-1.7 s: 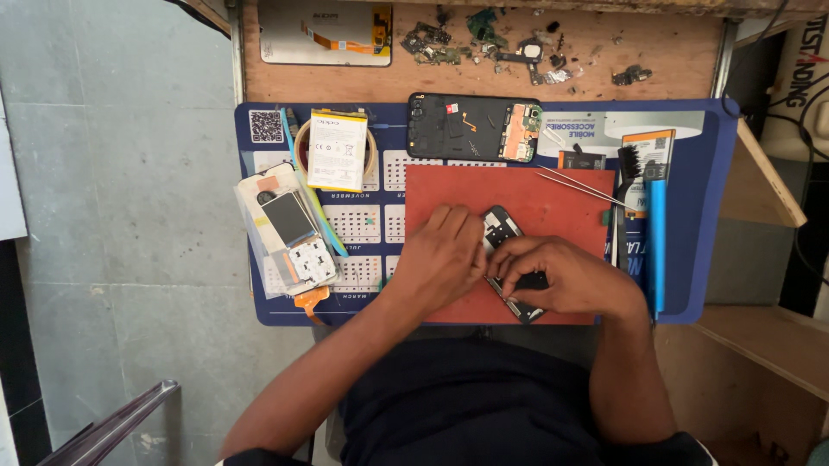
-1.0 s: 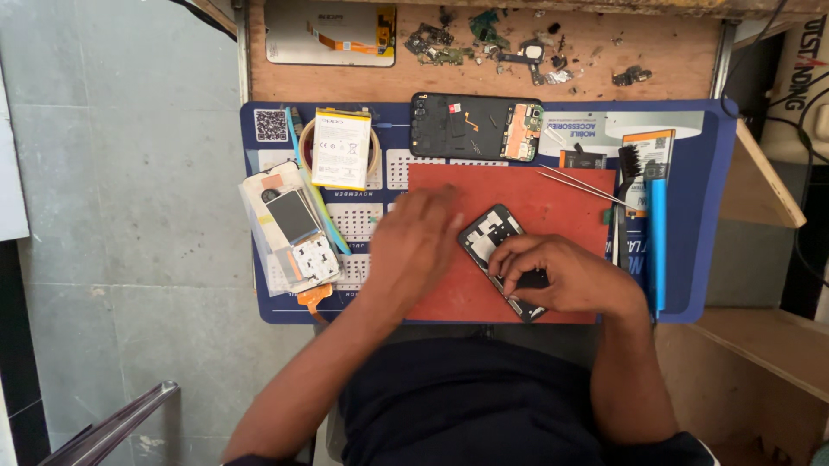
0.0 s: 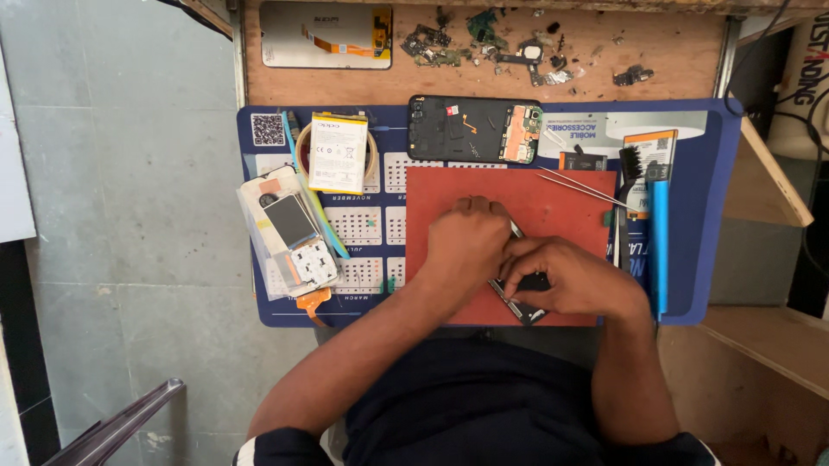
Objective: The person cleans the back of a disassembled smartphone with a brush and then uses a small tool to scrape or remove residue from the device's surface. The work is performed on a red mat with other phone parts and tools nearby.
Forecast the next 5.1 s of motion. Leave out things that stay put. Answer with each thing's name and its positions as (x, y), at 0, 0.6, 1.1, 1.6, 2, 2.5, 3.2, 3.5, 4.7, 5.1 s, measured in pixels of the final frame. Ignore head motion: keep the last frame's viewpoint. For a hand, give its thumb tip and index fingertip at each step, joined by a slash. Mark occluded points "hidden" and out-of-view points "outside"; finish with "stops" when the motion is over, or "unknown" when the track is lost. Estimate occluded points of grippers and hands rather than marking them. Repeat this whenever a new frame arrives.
black and silver phone frame: (512, 267) (513, 266) (510, 266) (510, 266) (512, 268) (512, 268) (511, 267) (512, 267) (526, 263) (530, 263)
left hand: (496, 241)/(487, 223) (488, 235)/(483, 220) (462, 214)/(456, 207) (484, 229)/(480, 225) (486, 243)/(481, 230) (485, 242)/(481, 231) (493, 238)/(482, 225) (488, 232)/(483, 221) (507, 328)/(514, 275) (511, 325)/(515, 278)
right hand: (520, 305)/(508, 297) (516, 305)/(507, 297) (516, 303)/(509, 297) (516, 303)/(507, 295) (518, 306)/(507, 298) (517, 306)/(505, 298) (516, 305)/(506, 296) (515, 304)/(507, 296) (495, 238)/(498, 234) (497, 236)/(501, 235)

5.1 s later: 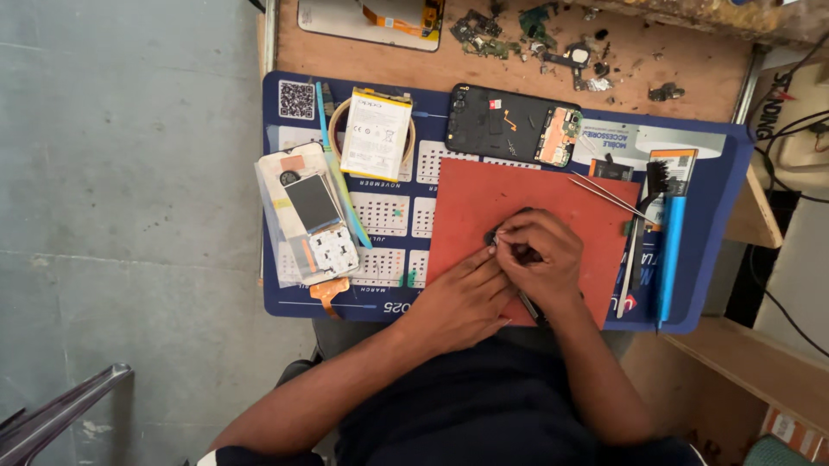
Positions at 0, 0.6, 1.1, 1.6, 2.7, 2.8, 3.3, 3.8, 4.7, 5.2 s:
left hand: (505, 324)/(513, 278) (506, 320)/(513, 273) (507, 320)/(515, 273) (508, 316)/(522, 268) (509, 320)/(522, 269) (508, 320)/(521, 269) (509, 320)/(521, 271) (508, 320)/(521, 272) (510, 320)/(532, 263) (509, 320)/(527, 268)
right hand: (501, 235)/(507, 234) (501, 231)/(505, 217) (501, 240)/(497, 231) (513, 227)/(514, 221) (510, 225)/(516, 225) (508, 228)/(513, 226) (508, 227)/(515, 227) (513, 222)/(521, 223) (535, 210)/(539, 207) (526, 215)/(533, 215)

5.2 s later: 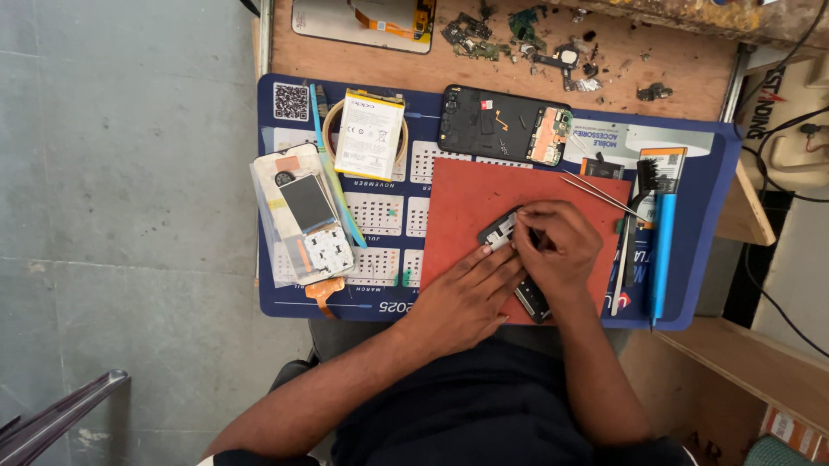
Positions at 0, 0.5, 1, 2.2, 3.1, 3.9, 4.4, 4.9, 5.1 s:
right hand: (518, 217)/(524, 216) (504, 223)/(510, 223) (522, 212)/(527, 213) (542, 216)/(529, 208) (526, 209)/(527, 205) (514, 214)/(519, 216) (510, 216)/(515, 217) (514, 214)/(520, 214) (503, 224)/(507, 222)

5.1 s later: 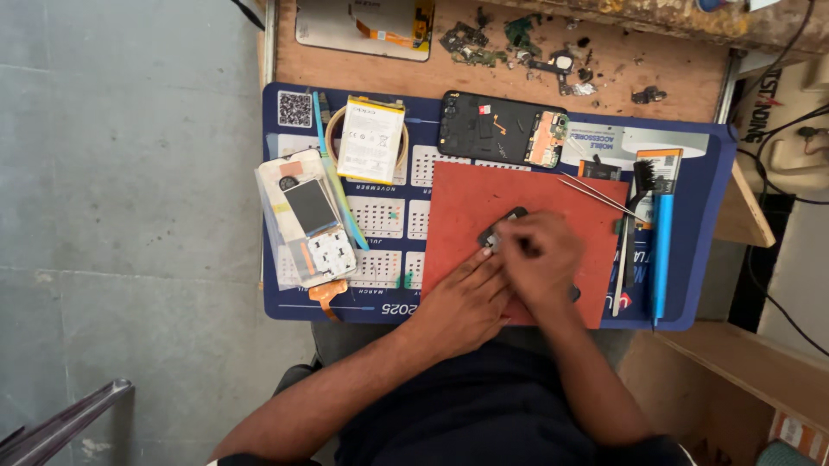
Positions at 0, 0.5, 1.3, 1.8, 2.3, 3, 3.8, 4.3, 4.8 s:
black and silver phone frame: (526, 263) (524, 266) (525, 264) (521, 261) (520, 261) (488, 207) (462, 200) (358, 294) (494, 289)
left hand: (507, 322)/(512, 279) (506, 323)/(522, 272) (501, 317)/(506, 284) (501, 319)/(508, 273) (503, 305)/(509, 289) (462, 209)/(457, 181) (445, 220)/(434, 205) (380, 301)/(330, 291) (476, 323)/(480, 307)
right hand: (501, 229)/(505, 226) (519, 226)/(517, 219) (491, 246)/(491, 240) (499, 235)/(501, 228) (567, 210)/(572, 204) (660, 211)/(666, 215) (646, 213)/(650, 216) (706, 240)/(714, 232) (683, 260)/(702, 239)

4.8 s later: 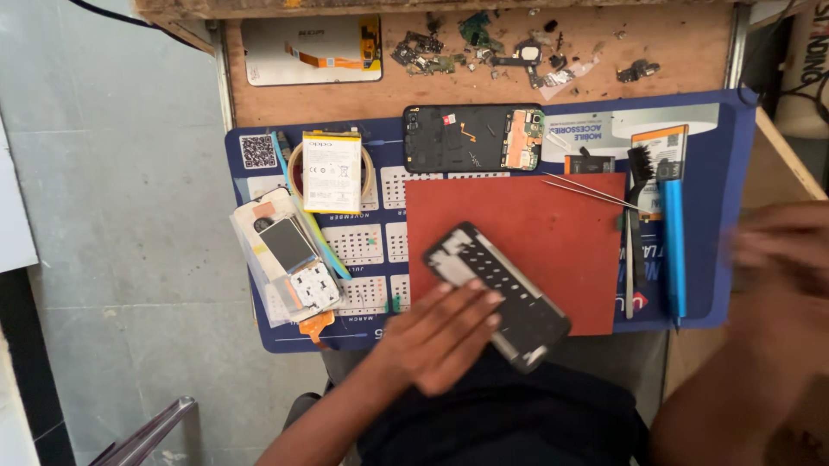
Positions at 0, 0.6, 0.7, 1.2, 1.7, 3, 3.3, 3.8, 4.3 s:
black and silver phone frame: (497, 295) (508, 264) (510, 263) (523, 258) (527, 256) (517, 259) (506, 253) (512, 249) (500, 240)
left hand: (481, 331)/(484, 316) (520, 327)/(520, 281) (526, 330)/(519, 273) (533, 330)/(526, 274) (537, 330)/(528, 290) (527, 307)/(525, 261) (475, 278)/(473, 272) (478, 275)/(463, 280) (516, 268)/(539, 215)
right hand: (706, 244)/(726, 219) (498, 241)/(490, 232) (485, 244)/(482, 234) (474, 237)/(473, 226) (469, 237)/(471, 235) (544, 214)/(540, 201) (490, 274)/(488, 266) (542, 201)/(547, 187) (530, 178)/(527, 172)

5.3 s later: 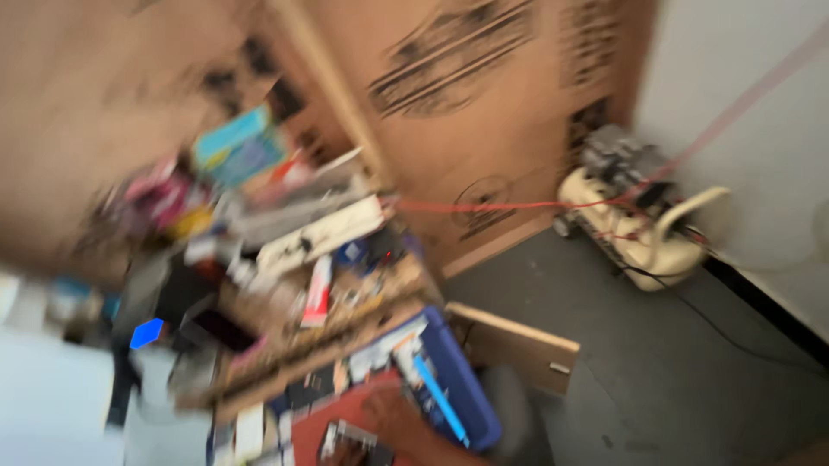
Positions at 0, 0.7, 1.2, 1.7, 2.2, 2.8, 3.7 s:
black and silver phone frame: (358, 447) (364, 452) (435, 396) (631, 356) (586, 368) (524, 390) (344, 456)
left hand: (388, 426)/(388, 393) (386, 459)/(380, 442) (396, 453)/(382, 423) (526, 430)/(510, 417) (586, 353)/(583, 352) (523, 367)/(524, 360) outside/(325, 438)
right hand: (343, 403)/(340, 390) (347, 439)/(353, 420) (434, 383)/(444, 380) (623, 339)/(621, 337) (582, 364)/(575, 360) (519, 390)/(521, 388) (343, 448)/(342, 428)

